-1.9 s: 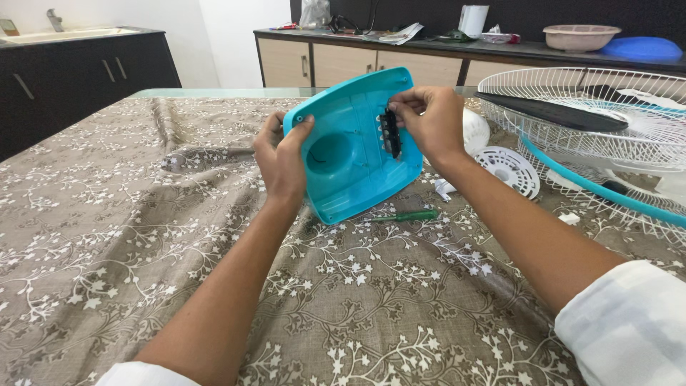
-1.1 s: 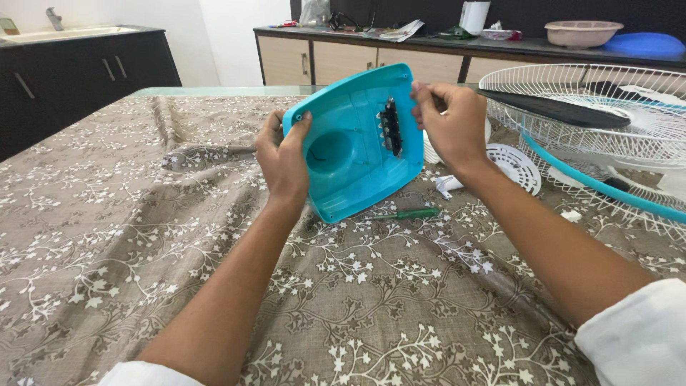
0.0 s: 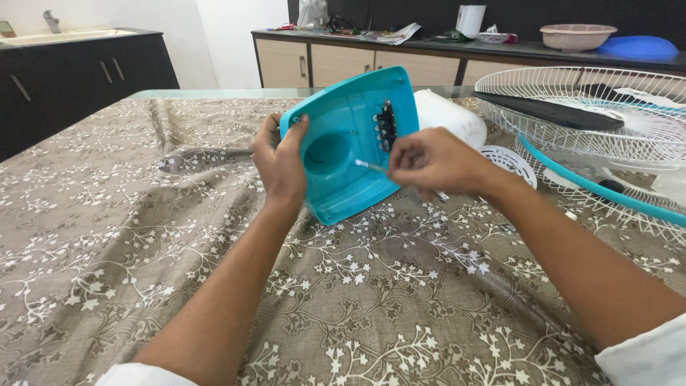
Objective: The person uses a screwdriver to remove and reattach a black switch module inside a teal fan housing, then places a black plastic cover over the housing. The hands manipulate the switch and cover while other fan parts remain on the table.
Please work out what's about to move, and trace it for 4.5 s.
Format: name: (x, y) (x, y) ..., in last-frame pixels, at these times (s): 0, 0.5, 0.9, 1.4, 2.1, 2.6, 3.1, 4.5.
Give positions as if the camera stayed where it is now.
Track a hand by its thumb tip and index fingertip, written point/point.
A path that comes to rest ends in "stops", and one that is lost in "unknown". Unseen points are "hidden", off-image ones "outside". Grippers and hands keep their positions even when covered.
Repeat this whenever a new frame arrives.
green-handled screwdriver: (390, 172) (437, 109) (435, 113) (435, 112) (431, 110) (432, 108) (429, 106) (436, 101)
right hand: (394, 178)/(395, 175) (426, 113)/(428, 100) (422, 112)/(425, 105) (420, 112)/(422, 104) (421, 110)/(432, 107) (415, 111)/(427, 108) (413, 112)/(429, 100) (414, 98)/(431, 95)

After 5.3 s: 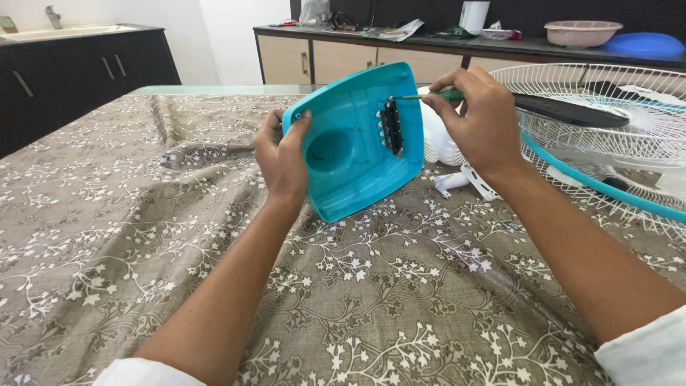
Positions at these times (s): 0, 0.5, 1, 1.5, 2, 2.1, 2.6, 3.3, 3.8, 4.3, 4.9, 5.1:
right hand: (421, 101)/(436, 91) (421, 108)/(442, 93) (419, 101)/(438, 97) (420, 95)/(440, 96) (418, 93)/(438, 97) (420, 97)/(438, 105) (419, 99)/(440, 96) (421, 105)/(435, 93) (427, 110)/(441, 91) (414, 98)/(436, 107) (416, 99)/(430, 91) (411, 97)/(428, 91)

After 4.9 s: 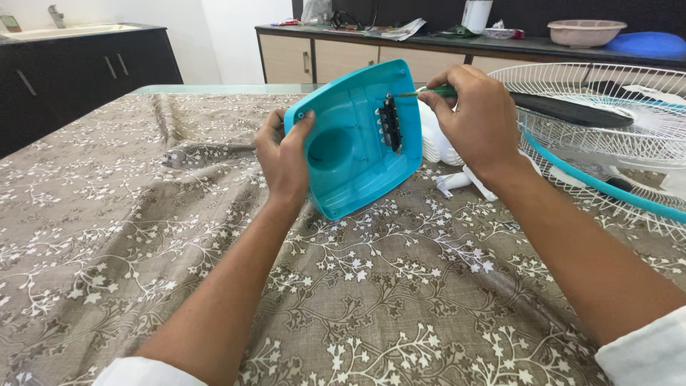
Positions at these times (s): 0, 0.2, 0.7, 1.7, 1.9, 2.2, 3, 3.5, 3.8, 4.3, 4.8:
green-handled screwdriver: (435, 92) (433, 93) (432, 98) (434, 87) (437, 90) (437, 98) (428, 128) (431, 127) (431, 132) (465, 115) (483, 174)
left hand: (308, 113)/(305, 127) (309, 114)/(304, 126) (316, 137)/(309, 112) (318, 155)/(317, 96) (319, 155)/(314, 97) (319, 155)/(312, 97) stops
right hand: (418, 98)/(433, 90) (414, 96)/(430, 90) (417, 107)/(424, 95) (421, 90)/(430, 86) (422, 88)/(429, 89) (420, 99)/(428, 96) (410, 146)/(419, 136) (409, 149)/(422, 140) (408, 151)/(422, 143) (441, 122)/(459, 139) (483, 201)/(473, 201)

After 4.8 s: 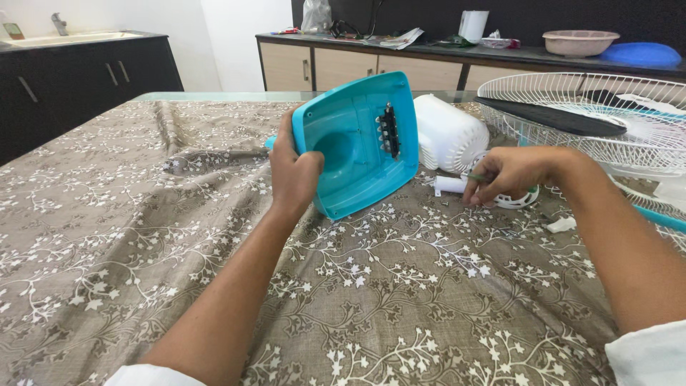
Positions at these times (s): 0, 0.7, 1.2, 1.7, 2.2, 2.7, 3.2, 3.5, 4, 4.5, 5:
green-handled screwdriver: (477, 178) (460, 170) (449, 182) (450, 188) (461, 174) (453, 181) (452, 183) (440, 153) (443, 140) (438, 140) (425, 153)
right hand: (478, 204)/(468, 204) (452, 209)/(442, 205) (447, 221)/(443, 213) (458, 231)/(454, 224) (470, 213)/(466, 204) (447, 212)/(442, 208) (443, 210)/(436, 209) (411, 180)/(401, 174) (416, 142)/(415, 130) (411, 150)/(414, 141) (402, 164)/(403, 156)

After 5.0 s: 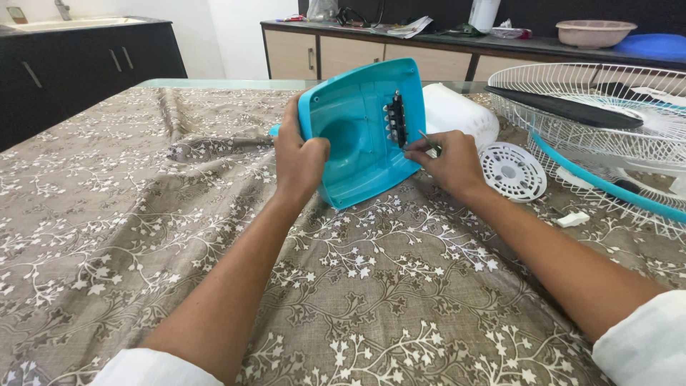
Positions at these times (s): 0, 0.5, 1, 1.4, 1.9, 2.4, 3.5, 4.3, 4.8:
green-handled screwdriver: (433, 145) (423, 148) (422, 147) (441, 128) (441, 150) (441, 150) (438, 148) (433, 152) (438, 147)
right hand: (409, 155)/(410, 148) (405, 152)/(409, 144) (400, 151)/(410, 145) (428, 142)/(437, 127) (439, 157)/(434, 144) (436, 159)/(430, 147) (432, 154)/(428, 150) (426, 161)/(433, 143) (432, 155)/(430, 145)

